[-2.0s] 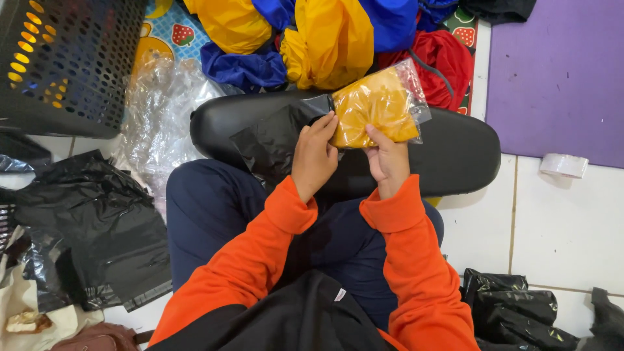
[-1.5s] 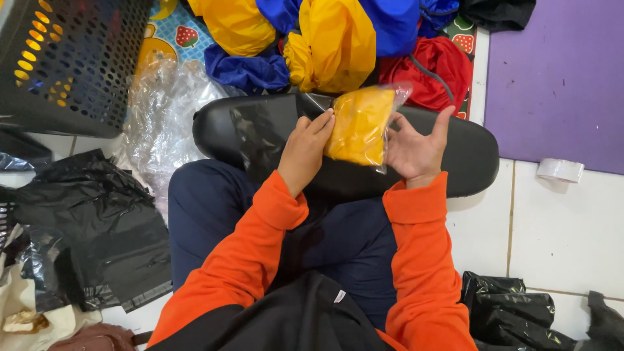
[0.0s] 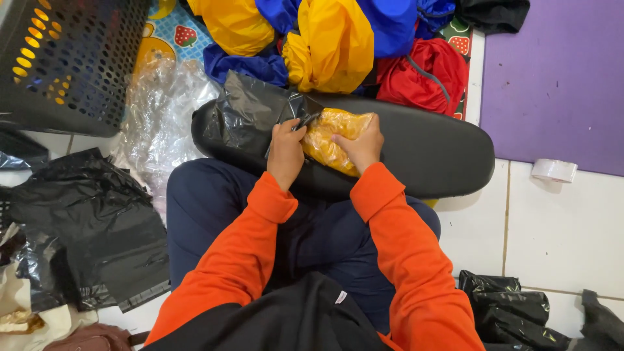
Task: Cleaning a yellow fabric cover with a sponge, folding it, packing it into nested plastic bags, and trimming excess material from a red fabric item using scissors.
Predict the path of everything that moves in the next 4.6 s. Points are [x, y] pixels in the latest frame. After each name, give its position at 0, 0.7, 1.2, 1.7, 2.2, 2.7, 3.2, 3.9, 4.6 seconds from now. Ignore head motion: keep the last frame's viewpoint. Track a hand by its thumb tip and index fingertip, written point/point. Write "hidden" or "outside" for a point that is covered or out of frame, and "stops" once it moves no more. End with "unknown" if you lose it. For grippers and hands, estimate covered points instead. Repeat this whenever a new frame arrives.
folded yellow cover in clear bag: [336, 138] [343, 134] [339, 132] [353, 124] [355, 122] [363, 126] [363, 123] [386, 139] [368, 129]
black plastic mailer bag: [256, 112] [262, 114] [259, 120] [273, 99] [280, 88] [282, 81] [287, 81] [354, 60] [358, 55]
left hand: [300, 138]/[307, 127] [306, 158]/[314, 126] [308, 129]/[312, 112] [326, 131]/[333, 112] [318, 132]/[330, 108] [333, 140]/[345, 116] [337, 127]/[348, 104] [354, 150]/[359, 128] [338, 139]/[339, 135]
right hand: [335, 138]/[364, 121] [325, 132]/[356, 118] [322, 137]/[354, 111] [335, 130]/[366, 110] [351, 128]/[367, 109] [351, 131]/[363, 116] [346, 133]/[366, 119] [382, 127]/[392, 115] [379, 127]/[376, 118]

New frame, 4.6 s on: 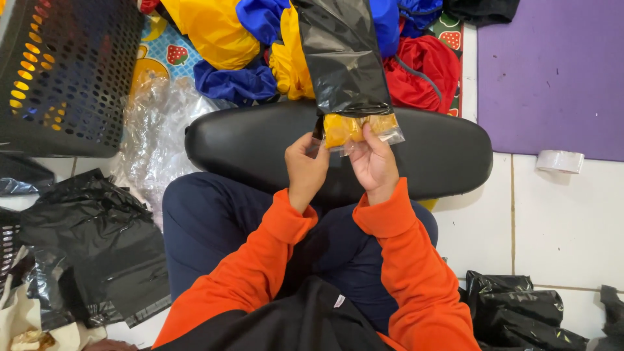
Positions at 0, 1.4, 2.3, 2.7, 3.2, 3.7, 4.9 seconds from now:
black plastic mailer bag: [341, 57] [350, 71] [359, 101] [356, 123] [305, 139] [299, 141] [310, 142]
left hand: [327, 142]/[327, 138] [352, 135]/[356, 139] [342, 166]/[314, 128] [341, 198]/[338, 192] [279, 174]/[268, 138] [300, 160]/[311, 147] [282, 183]/[290, 163]
right hand: [369, 127]/[365, 118] [359, 140]/[353, 132] [356, 147]/[358, 138] [343, 147]/[345, 136] [300, 161]/[306, 155] [271, 208]/[281, 194] [358, 183]/[337, 172]

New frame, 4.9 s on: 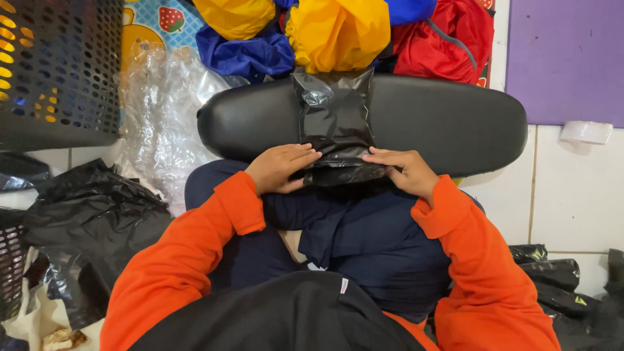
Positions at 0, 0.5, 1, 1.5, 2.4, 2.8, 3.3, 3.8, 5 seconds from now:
black plastic mailer bag: [336, 127] [337, 120] [336, 124] [329, 112] [331, 111] [347, 118] [344, 122] [413, 242] [548, 296]
left hand: [310, 175]/[318, 153] [310, 138]/[308, 156] [321, 134]/[303, 115] [345, 133]/[348, 103] [341, 137]/[344, 108] [336, 127]/[326, 101] [326, 146]/[323, 120] [388, 234]/[385, 214] [302, 179]/[299, 160]
right hand: [390, 167]/[368, 158] [380, 133]/[375, 144] [372, 125]/[373, 142] [349, 122]/[352, 93] [337, 131]/[340, 99] [338, 145]/[336, 117] [333, 154]/[337, 127] [476, 280]/[488, 246] [410, 217]/[436, 179]

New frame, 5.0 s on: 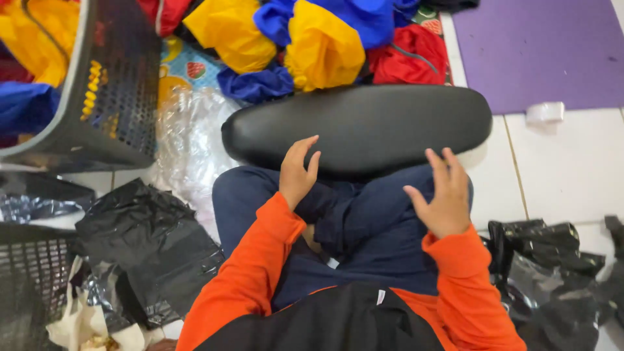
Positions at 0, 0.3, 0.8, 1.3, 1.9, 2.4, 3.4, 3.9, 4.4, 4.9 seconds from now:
dark blue fabric cover: [255, 84] [255, 84] [255, 84] [273, 56] [342, 102] [315, 120] [295, 49] [218, 2] [227, 28] [227, 28]
red cover with light grey trim: hidden hidden hidden hidden outside outside outside outside [316, 13] [285, 56]
left hand: [318, 152]/[318, 135] [304, 127]/[297, 107] [263, 96]/[258, 84] [261, 87]/[260, 81] [288, 98]/[302, 97] [295, 108]/[302, 103] [273, 105]/[299, 90] [267, 99]/[292, 81] [266, 85]/[297, 78] [290, 94]/[301, 83]
right hand: [407, 189]/[429, 153] [315, 161]/[314, 128] [259, 69]/[266, 66] [268, 77]/[273, 61] [370, 161]/[374, 174] [348, 121]/[359, 105] [296, 50]/[296, 12] [250, 53]/[242, 5] [314, 41]/[312, 35] [273, 172]/[295, 173]

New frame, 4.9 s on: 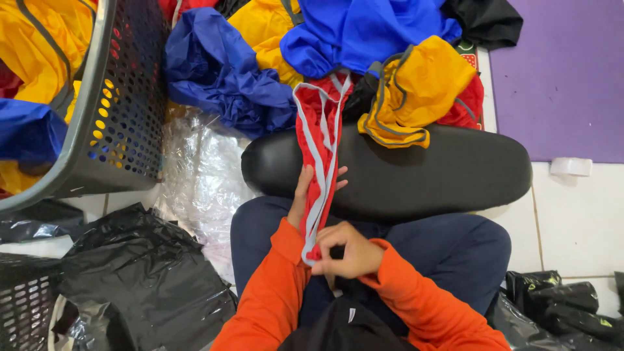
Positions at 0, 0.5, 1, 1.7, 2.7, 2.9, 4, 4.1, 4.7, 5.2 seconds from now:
red cover with light grey trim: [320, 156] [362, 226] [412, 235] [461, 297] outside outside outside outside outside outside
left hand: [308, 167]/[315, 150] [327, 202]/[314, 181] [344, 218]/[338, 204] [416, 278]/[447, 271] [448, 327]/[426, 316] [430, 303]/[412, 304] outside outside outside outside
right hand: [311, 274]/[334, 269] outside/[395, 319] [489, 310]/[504, 301] outside [466, 251]/[465, 248] [459, 254]/[458, 250] outside outside outside outside

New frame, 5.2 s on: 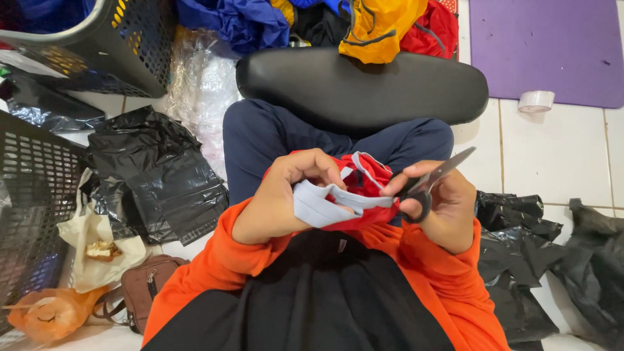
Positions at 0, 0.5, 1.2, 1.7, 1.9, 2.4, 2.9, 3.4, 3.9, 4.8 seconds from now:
red cover with light grey trim: [351, 193] [304, 190] [265, 181] [273, 197] [301, 181] [321, 181] [318, 183] [326, 185] [313, 166] [321, 168]
black-handled scissors: [427, 183] [357, 189] [344, 181] [363, 187] [381, 178] [399, 169] [380, 172] [432, 178] [401, 167] [363, 178]
left hand: [346, 213]/[338, 187] [295, 197]/[292, 193] [215, 174]/[213, 165] [262, 266]/[339, 198] [309, 259]/[348, 177] [317, 171]/[315, 184] [290, 151]/[289, 165] [281, 136]/[282, 148] [381, 214]/[378, 130] [332, 134]/[319, 152]
right hand: [397, 204]/[406, 173] [341, 204]/[341, 166] [350, 194]/[330, 151] [360, 200]/[362, 156] [364, 193]/[384, 146] [366, 186]/[383, 153] [357, 181]/[365, 158] [401, 209]/[408, 182] [374, 193]/[382, 165] [348, 174]/[355, 164]

